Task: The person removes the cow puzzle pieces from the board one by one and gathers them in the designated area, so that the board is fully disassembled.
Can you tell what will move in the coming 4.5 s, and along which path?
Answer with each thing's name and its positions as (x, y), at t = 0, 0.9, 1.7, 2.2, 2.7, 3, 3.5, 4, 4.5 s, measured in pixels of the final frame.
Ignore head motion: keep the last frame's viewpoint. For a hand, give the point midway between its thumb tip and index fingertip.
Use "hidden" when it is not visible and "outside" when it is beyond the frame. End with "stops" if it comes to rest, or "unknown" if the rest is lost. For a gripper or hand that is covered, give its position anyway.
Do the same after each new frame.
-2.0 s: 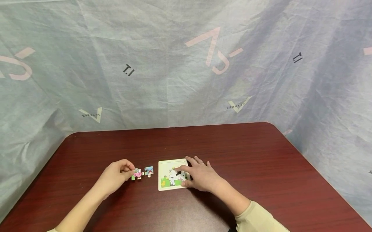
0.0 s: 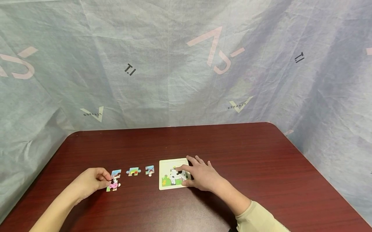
left hand: (112, 182) (139, 173) (164, 172) (173, 173) (177, 172) (177, 172) (177, 172) (176, 168) (175, 167)

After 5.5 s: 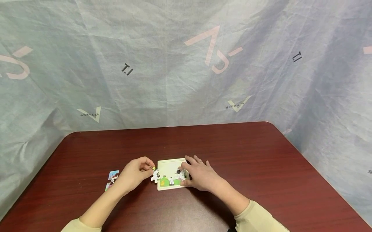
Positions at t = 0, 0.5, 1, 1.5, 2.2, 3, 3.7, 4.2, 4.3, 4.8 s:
white puzzle piece with yellow-green tab: (156, 175) (145, 180) (137, 185) (130, 185) stops
left hand: (156, 170) (146, 175) (139, 179) (132, 179) (131, 180) (140, 177) (153, 173) (163, 172) (166, 172) (176, 172)

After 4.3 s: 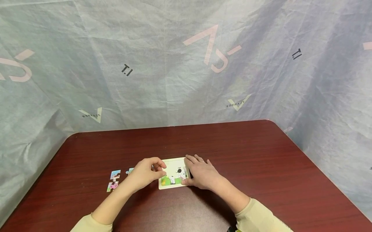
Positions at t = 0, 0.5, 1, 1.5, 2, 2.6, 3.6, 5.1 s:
puzzle piece with black cow spot: (181, 171) (181, 171) (181, 171) (181, 171) (182, 171) (182, 170) (179, 169) (151, 178)
left hand: (167, 171) (177, 171) (183, 171) (182, 172) (182, 171) (181, 169) (177, 166) (150, 176)

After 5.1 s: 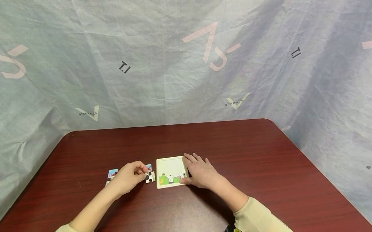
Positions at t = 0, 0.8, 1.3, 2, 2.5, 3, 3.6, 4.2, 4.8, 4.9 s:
green and yellow corner puzzle piece: (164, 180) (164, 180) (164, 180) (164, 180) (164, 180) (164, 180) (164, 179) (163, 178) (156, 179) (154, 180)
left hand: (148, 175) (144, 179) (146, 178) (154, 175) (163, 175) (165, 179) (165, 179) (163, 173) (157, 173) (155, 174)

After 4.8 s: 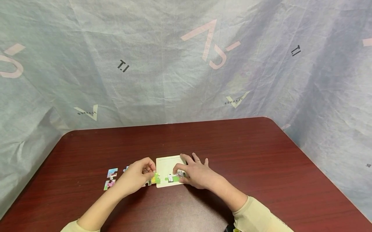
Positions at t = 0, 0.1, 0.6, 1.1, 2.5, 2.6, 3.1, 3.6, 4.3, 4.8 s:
green and yellow corner puzzle piece: (156, 179) (154, 179) (142, 182) (131, 185) (106, 198) stops
left hand: (156, 172) (155, 173) (143, 176) (134, 179) (109, 192) (109, 192) (108, 189) (121, 181) (149, 175) (161, 176)

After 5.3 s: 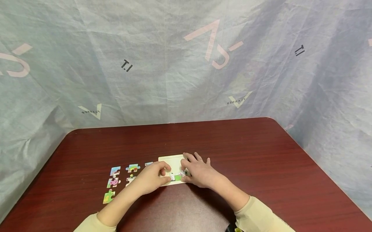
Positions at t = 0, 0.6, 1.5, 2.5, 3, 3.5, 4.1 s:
puzzle piece with cow legs and grass: (176, 177) (176, 177) (173, 175) (147, 181) (137, 188) (131, 193) (128, 195)
left hand: (172, 176) (173, 179) (169, 173) (143, 179) (134, 185) (128, 190) (126, 192)

